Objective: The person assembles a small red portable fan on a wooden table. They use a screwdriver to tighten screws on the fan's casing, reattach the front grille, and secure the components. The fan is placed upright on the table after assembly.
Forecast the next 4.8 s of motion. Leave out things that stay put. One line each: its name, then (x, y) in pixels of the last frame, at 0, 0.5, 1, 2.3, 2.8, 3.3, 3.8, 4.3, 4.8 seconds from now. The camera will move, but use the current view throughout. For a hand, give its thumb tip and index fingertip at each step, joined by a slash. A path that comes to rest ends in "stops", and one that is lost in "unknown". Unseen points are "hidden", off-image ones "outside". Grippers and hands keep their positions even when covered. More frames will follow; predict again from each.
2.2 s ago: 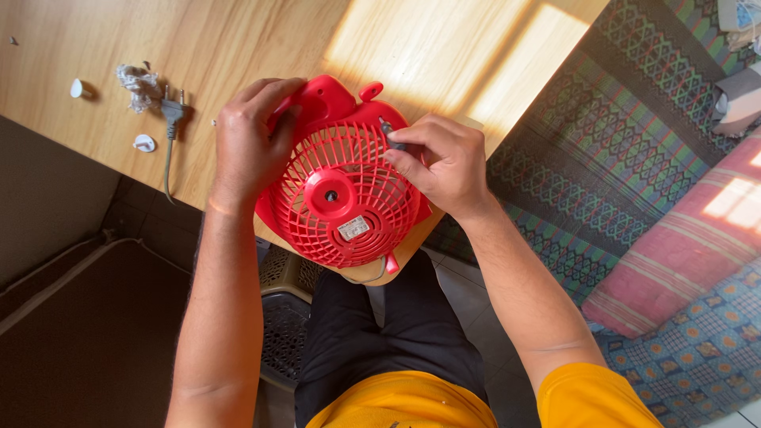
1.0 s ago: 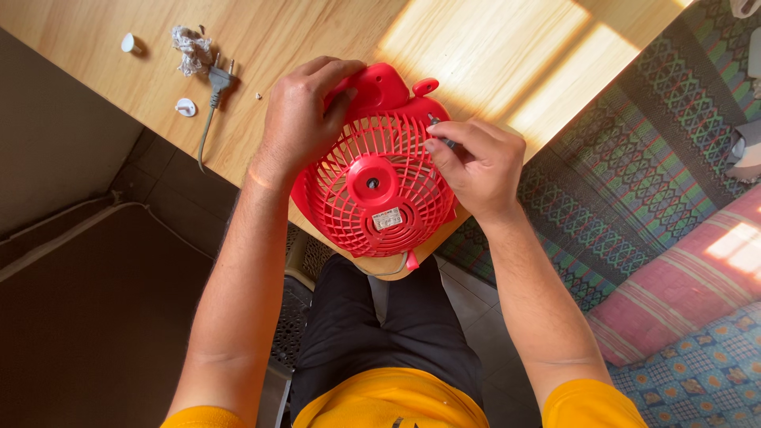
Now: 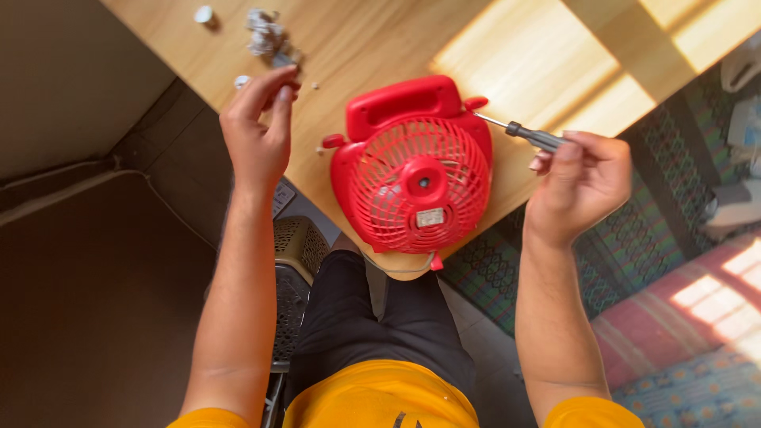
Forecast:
red portable fan: (410, 169) (410, 169) (410, 169) (410, 169) (410, 169) (410, 169) (410, 169) (410, 169) (414, 145)
black-handled screwdriver: (529, 136) (376, 127) (361, 133) (400, 132) (401, 223) (390, 265) (388, 263) (383, 261) (341, 251)
small metal screw: (276, 14) (276, 14) (276, 14) hidden (331, 214) (340, 218) (344, 218) hidden hidden
left hand: (286, 87)/(290, 71) (258, 113)/(247, 97) (254, 104)/(259, 89) (260, 20)/(263, 46) (330, 218)/(328, 211) (341, 221)/(334, 218) (343, 218)/(338, 215) (346, 216)/(338, 212) (337, 213)/(322, 190)
right hand: (569, 141)/(574, 138) (407, 116)/(419, 108) (383, 123)/(393, 111) (437, 126)/(446, 114) (431, 236)/(444, 209) (409, 275)/(418, 249) (410, 269)/(416, 249) (402, 270)/(410, 246) (346, 273)/(345, 262)

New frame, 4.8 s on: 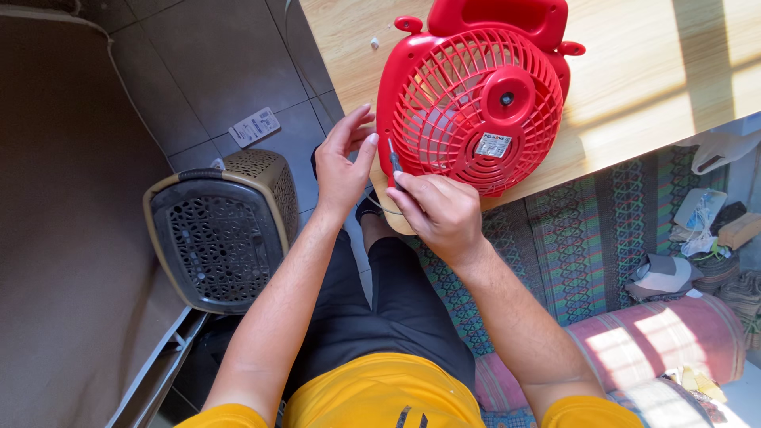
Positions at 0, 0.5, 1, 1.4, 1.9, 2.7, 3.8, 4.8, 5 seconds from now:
red portable fan: (473, 97) (477, 98) (477, 99) (478, 100) (483, 130) stops
black-handled screwdriver: (396, 164) (400, 159) (400, 145) (403, 144) (408, 150) (414, 159) (523, 212) (539, 113) (518, 61)
left hand: (373, 138)/(367, 107) (387, 139)/(380, 106) (388, 140)/(381, 108) (388, 143)/(382, 109) (395, 160)/(397, 125) (400, 163)/(418, 140) (468, 188)/(494, 170) (372, 71)/(376, 40) outside
right hand: (390, 190)/(399, 176) (395, 184)/(405, 169) (405, 169)/(405, 150) (391, 159)/(415, 159) (391, 159)/(427, 171) (404, 170)/(422, 168) (526, 222)/(542, 214) (559, 120)/(568, 110) (542, 67)/(552, 56)

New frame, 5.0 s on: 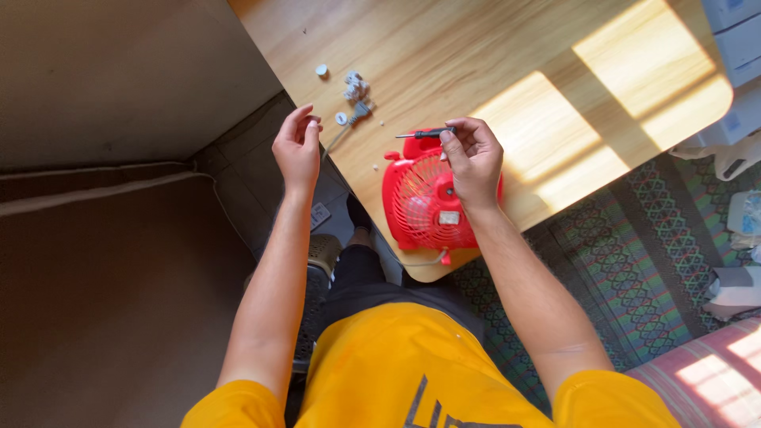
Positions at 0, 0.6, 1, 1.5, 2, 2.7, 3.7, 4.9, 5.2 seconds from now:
black-handled screwdriver: (428, 133) (385, 81) (414, 88) (501, 151) (555, 261) (521, 275) (508, 222) (541, 232) (534, 225)
left hand: (312, 124)/(310, 108) (311, 27)/(303, 23) (314, 29)/(312, 29) (409, 119)/(406, 117) (498, 233)/(496, 230) (492, 263)/(493, 263) (474, 262)/(480, 257) (504, 273)/(512, 264) (492, 234)/(507, 203)
right hand: (445, 133)/(450, 126) (398, 82)/(404, 74) (430, 90)/(436, 84) (521, 160)/(527, 156) (579, 250)/(575, 245) (510, 269)/(516, 264) (499, 219)/(506, 216) (546, 226)/(542, 226) (530, 219)/(537, 219)

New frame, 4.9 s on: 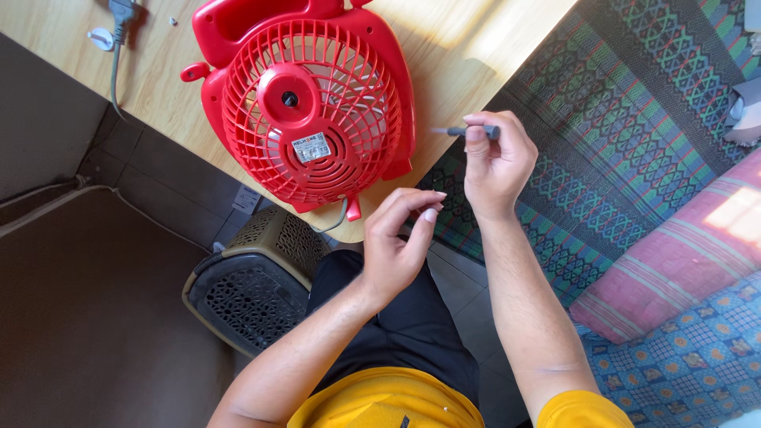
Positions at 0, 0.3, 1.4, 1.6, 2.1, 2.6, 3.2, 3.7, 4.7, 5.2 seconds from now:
red portable fan: (307, 97) (307, 97) (312, 92) (312, 94) (319, 94) (328, 106) (335, 112) (332, 111) (332, 105) (325, 109)
black-handled screwdriver: (466, 132) (452, 127) hidden hidden (438, 123) (442, 112) (447, 125) (455, 110) (465, 122) (469, 109)
left hand: (432, 211)/(438, 196) (390, 174)/(382, 130) (377, 163)/(338, 65) (377, 163)/(338, 65) (379, 159)/(340, 68) (387, 158)/(356, 67) (396, 161)/(356, 68) (388, 164)/(357, 77) (399, 166)/(353, 79) (260, 162)/(241, 138)
right hand: (467, 123)/(468, 119) (441, 124)/(454, 114) (421, 130)/(415, 99) (430, 121)/(422, 104) (406, 106)/(418, 104) (433, 111)/(435, 100) (444, 129)/(432, 116) (449, 105)/(449, 104) (443, 110)/(462, 114) (450, 95)/(444, 96)

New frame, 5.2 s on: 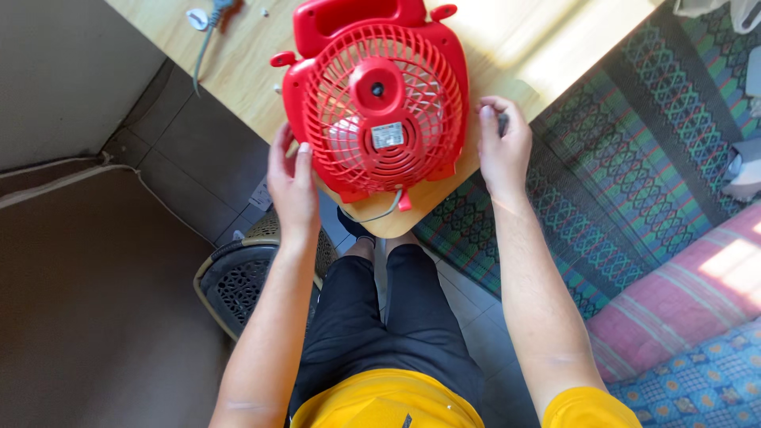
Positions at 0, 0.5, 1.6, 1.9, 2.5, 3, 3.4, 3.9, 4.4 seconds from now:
red portable fan: (376, 101) (398, 80) outside outside (402, 17) (384, 36) (403, 65) stops
black-handled screwdriver: (502, 121) (503, 110) outside (525, 8) (504, 67) (496, 69) (560, 135) (532, 202) (562, 218)
left hand: (304, 143)/(289, 119) (330, 133)/(316, 108) unknown
right hand: (487, 107)/(481, 108) (486, 96)/(478, 89) outside outside (484, 46)/(481, 37) (475, 56)/(481, 28) (551, 119)/(556, 96) (522, 194)/(516, 177) (550, 206)/(544, 192)

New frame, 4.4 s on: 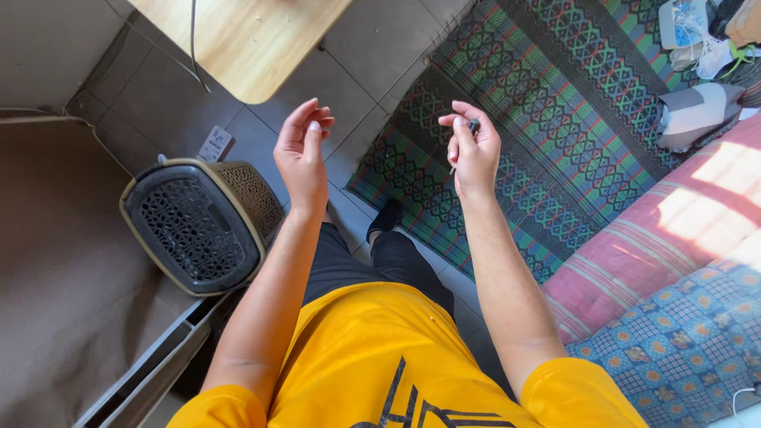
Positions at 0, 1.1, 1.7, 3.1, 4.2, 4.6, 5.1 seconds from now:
black-handled screwdriver: (470, 131) (462, 121) (442, 74) hidden outside stops
left hand: (315, 123)/(313, 101) (275, 109)/(276, 88) (288, 67)/(287, 43) outside outside outside outside
right hand: (458, 118)/(453, 106) (452, 102)/(448, 87) (427, 61)/(420, 47) outside outside outside outside

